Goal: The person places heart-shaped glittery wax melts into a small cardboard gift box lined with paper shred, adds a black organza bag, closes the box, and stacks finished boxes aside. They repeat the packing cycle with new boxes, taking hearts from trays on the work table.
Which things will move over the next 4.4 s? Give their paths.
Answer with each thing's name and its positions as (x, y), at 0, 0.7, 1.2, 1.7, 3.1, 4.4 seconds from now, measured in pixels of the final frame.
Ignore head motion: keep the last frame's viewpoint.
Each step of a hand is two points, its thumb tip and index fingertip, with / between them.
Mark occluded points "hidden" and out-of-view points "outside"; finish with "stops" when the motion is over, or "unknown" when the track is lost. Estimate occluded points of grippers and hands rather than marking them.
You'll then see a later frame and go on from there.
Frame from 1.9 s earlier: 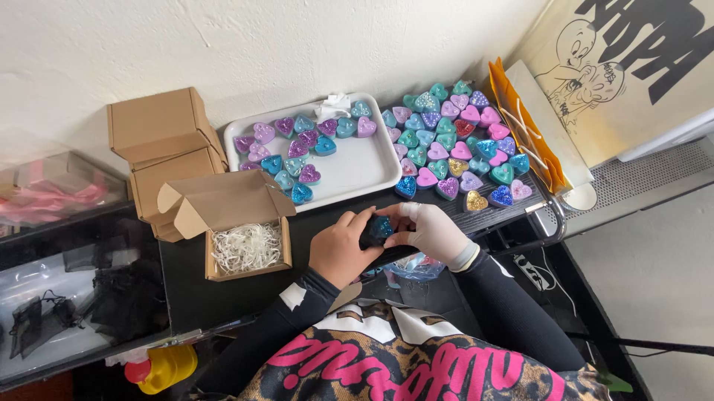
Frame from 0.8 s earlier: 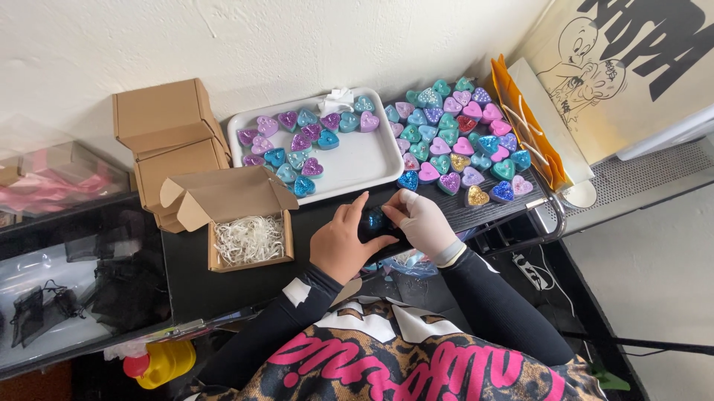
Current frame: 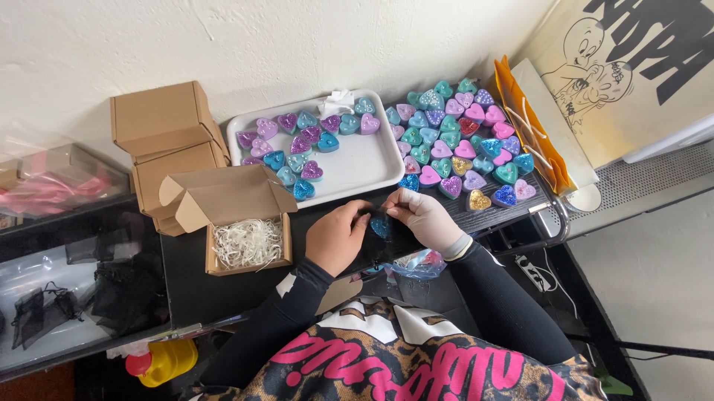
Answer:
small cardboard gift box with paper shred: (245, 233) (245, 233) (245, 233) (245, 233) (279, 226) (329, 219)
blue glitter heart wax melt: (380, 226) (380, 221) (382, 230) (386, 226) (358, 261) (321, 246)
black organza drawstring bag: (378, 225) (379, 219) (381, 225) (387, 223) (380, 250) (341, 234)
left hand: (367, 216)/(368, 208) (362, 210)/(360, 212) (361, 209)/(358, 211) (357, 211)/(352, 210) (270, 267)/(266, 259) (321, 266)/(320, 258)
right hand: (388, 212)/(386, 210) (393, 209)/(389, 200) (395, 212)/(391, 197) (437, 209)/(431, 201) (387, 247)/(382, 237) (342, 230)/(330, 207)

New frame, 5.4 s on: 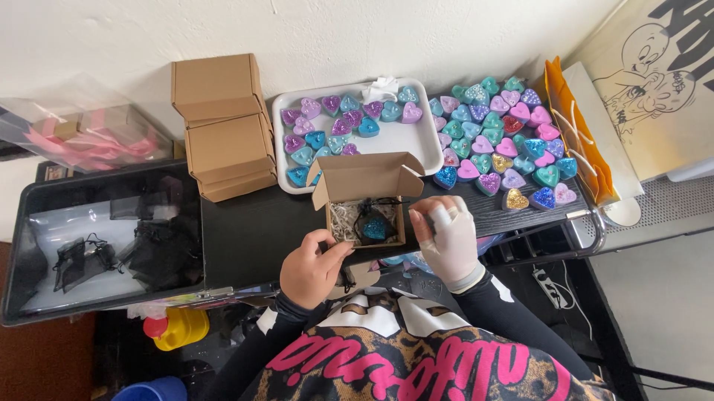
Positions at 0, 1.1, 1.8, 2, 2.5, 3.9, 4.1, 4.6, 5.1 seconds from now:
small cardboard gift box with paper shred: (366, 209) (341, 208) (257, 208) stops
blue glitter heart wax melt: (375, 229) (375, 229) (269, 226) stops
black organza drawstring bag: (373, 225) (349, 223) (268, 220) stops
black organza drawstring bag: hidden hidden hidden (323, 269) (382, 239) (405, 225) (404, 226) (400, 225) (383, 216)
left hand: (345, 253)/(348, 244) (326, 251)/(324, 243) (259, 253)/(237, 235) (322, 248)/(306, 224) (379, 202)/(372, 187) (401, 235)/(405, 189) (401, 237)/(405, 189) (406, 242)/(408, 191) (403, 217)/(385, 178)
right hand: (411, 214)/(417, 206) (387, 237)/(395, 198) (394, 231)/(390, 216) (396, 233)/(394, 226) (386, 260)/(393, 239) (395, 237)/(418, 217) (396, 242)/(408, 220) (408, 245)/(412, 231) (416, 188)/(420, 181)

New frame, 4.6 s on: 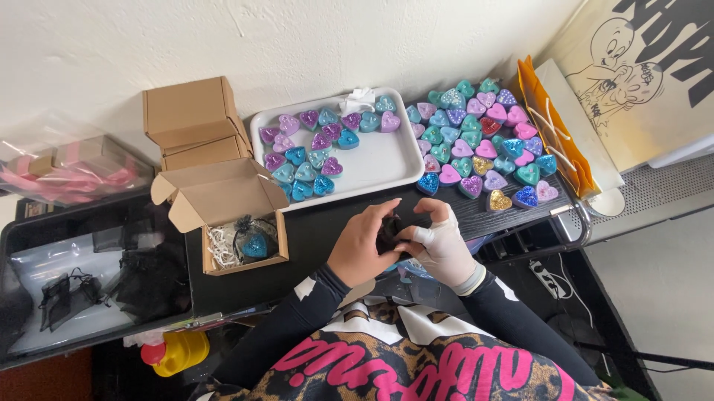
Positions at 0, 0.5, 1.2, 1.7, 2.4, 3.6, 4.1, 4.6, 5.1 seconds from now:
black organza drawstring bag: (389, 232) (371, 224) (372, 238) (373, 239) (376, 232) (399, 234) (393, 231) (395, 232) (399, 226)
pale teal glitter heart wax melt: (306, 172) (306, 172) (311, 164) (316, 161) (413, 223) (414, 236) (396, 228) (388, 225) (405, 223)
left hand: (397, 248)/(394, 198) (391, 224)/(370, 187) (391, 238)/(384, 211) (394, 238)/(387, 211) (393, 225)/(391, 211) (398, 250)/(406, 203) (399, 242)/(394, 193) (391, 238)/(388, 191) (404, 229)/(398, 205)
right hand: (399, 251)/(401, 236) (401, 194)/(405, 186) (306, 179)/(307, 169) (317, 159)/(318, 153) (417, 220)/(418, 217) (417, 260)/(417, 215) (406, 242)/(411, 228) (387, 244)/(402, 230) (419, 211)/(422, 203)

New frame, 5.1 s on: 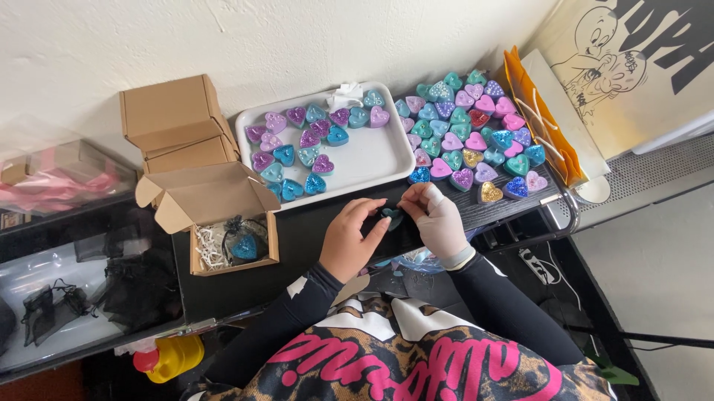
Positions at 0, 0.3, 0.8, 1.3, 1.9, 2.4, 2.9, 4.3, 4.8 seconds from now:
small cardboard gift box with paper shred: (230, 232) (230, 232) (230, 232) (230, 232) (230, 232) (230, 232) (286, 216) (363, 205) (366, 208)
blue glitter heart wax melt: (245, 247) (245, 247) (245, 247) (245, 247) (245, 247) (245, 247) (300, 236) hidden hidden
black organza drawstring bag: (243, 242) (243, 242) (243, 242) (243, 242) (243, 242) (243, 242) (298, 230) hidden hidden
black organza drawstring bag: (384, 221) (386, 221) (384, 223) (388, 222) (389, 219) (385, 219) (411, 226) (344, 225) (342, 223)
pale teal glitter heart wax melt: (389, 217) (386, 227) (382, 228) (386, 224) (389, 221) (386, 219) (410, 229) (345, 227) (342, 225)
left hand: (388, 223)/(382, 200) (371, 209)/(372, 193) (370, 209)/(370, 204) (353, 202)/(358, 203) (364, 217)/(361, 201) (224, 258)/(195, 248) (281, 255)/(269, 254) (355, 247)/(331, 243) (355, 246)/(332, 242)
right hand: (404, 205)/(406, 197) (404, 202)/(404, 194) (404, 211)/(406, 193) (446, 206)/(447, 198) (390, 204)/(396, 197) (394, 208)/(398, 206) (418, 213)/(421, 214) (345, 211)/(351, 204) (345, 238)/(341, 210)

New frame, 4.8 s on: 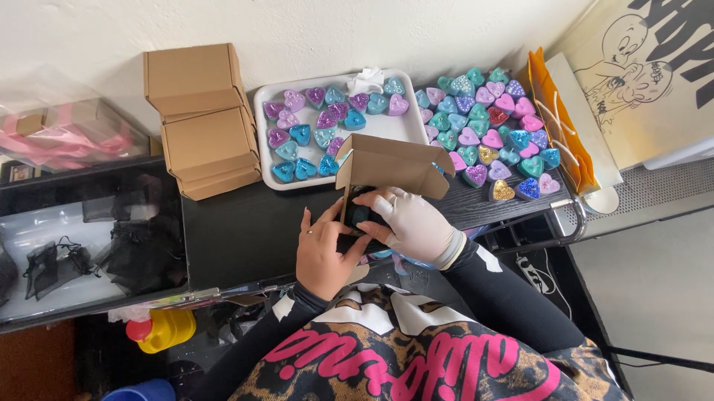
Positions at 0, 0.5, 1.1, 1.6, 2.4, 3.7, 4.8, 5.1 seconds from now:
small cardboard gift box with paper shred: (382, 200) (383, 199) (378, 201) (382, 212) (376, 228) stops
blue glitter heart wax melt: hidden (389, 220) (387, 221) (391, 223) (389, 236) hidden hidden hidden
black organza drawstring bag: hidden (391, 214) (386, 215) (391, 218) (390, 231) hidden hidden hidden
black organza drawstring bag: (358, 213) (363, 207) (359, 211) (362, 218) (360, 227) hidden hidden hidden
pale teal glitter heart wax melt: (358, 215) (361, 213) (357, 217) (362, 222) (360, 231) hidden hidden hidden
left hand: (367, 237)/(345, 231) (366, 237)/(342, 217) (368, 243)/(326, 164) (365, 248)/(344, 181) (359, 260)/(339, 183) (358, 244)/(334, 192) (364, 249)/(335, 195) (361, 244)/(347, 205)
right hand: (361, 228)/(359, 199) (426, 217)/(425, 217) (392, 246)/(417, 184) (394, 246)/(412, 182) (388, 274)/(410, 217) (423, 216)/(406, 188) (428, 210)/(403, 192) (427, 218)/(403, 202)

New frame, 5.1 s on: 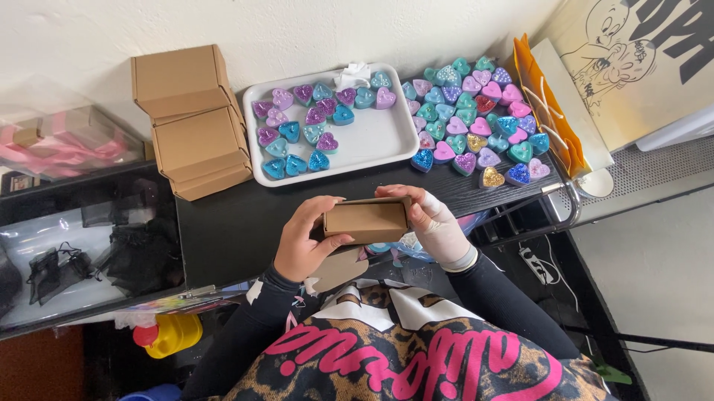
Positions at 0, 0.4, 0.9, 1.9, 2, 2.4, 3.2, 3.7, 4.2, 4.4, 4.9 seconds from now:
small cardboard gift box with paper shred: (365, 221) (366, 221) (366, 222) (359, 224) (359, 224) (358, 224) (336, 258) (216, 153) (205, 128) stops
left hand: (351, 238)/(335, 199) (352, 241)/(333, 199) (354, 245)/(317, 190) (354, 243)/(332, 207) (355, 242)/(332, 216) (351, 243)/(334, 235) (345, 298)/(340, 236) (239, 192)/(225, 128) (231, 167)/(221, 127) (165, 188)/(137, 168) (146, 268)/(137, 252)
right hand: (415, 208)/(391, 194) (405, 202)/(388, 192) (406, 203)/(384, 194) (404, 212)/(381, 203) (403, 216)/(381, 209) (380, 245)/(381, 223) (359, 282)/(347, 278) (355, 252)/(353, 223) (353, 241)/(354, 222) (354, 233)/(356, 221) (352, 222)/(353, 217)

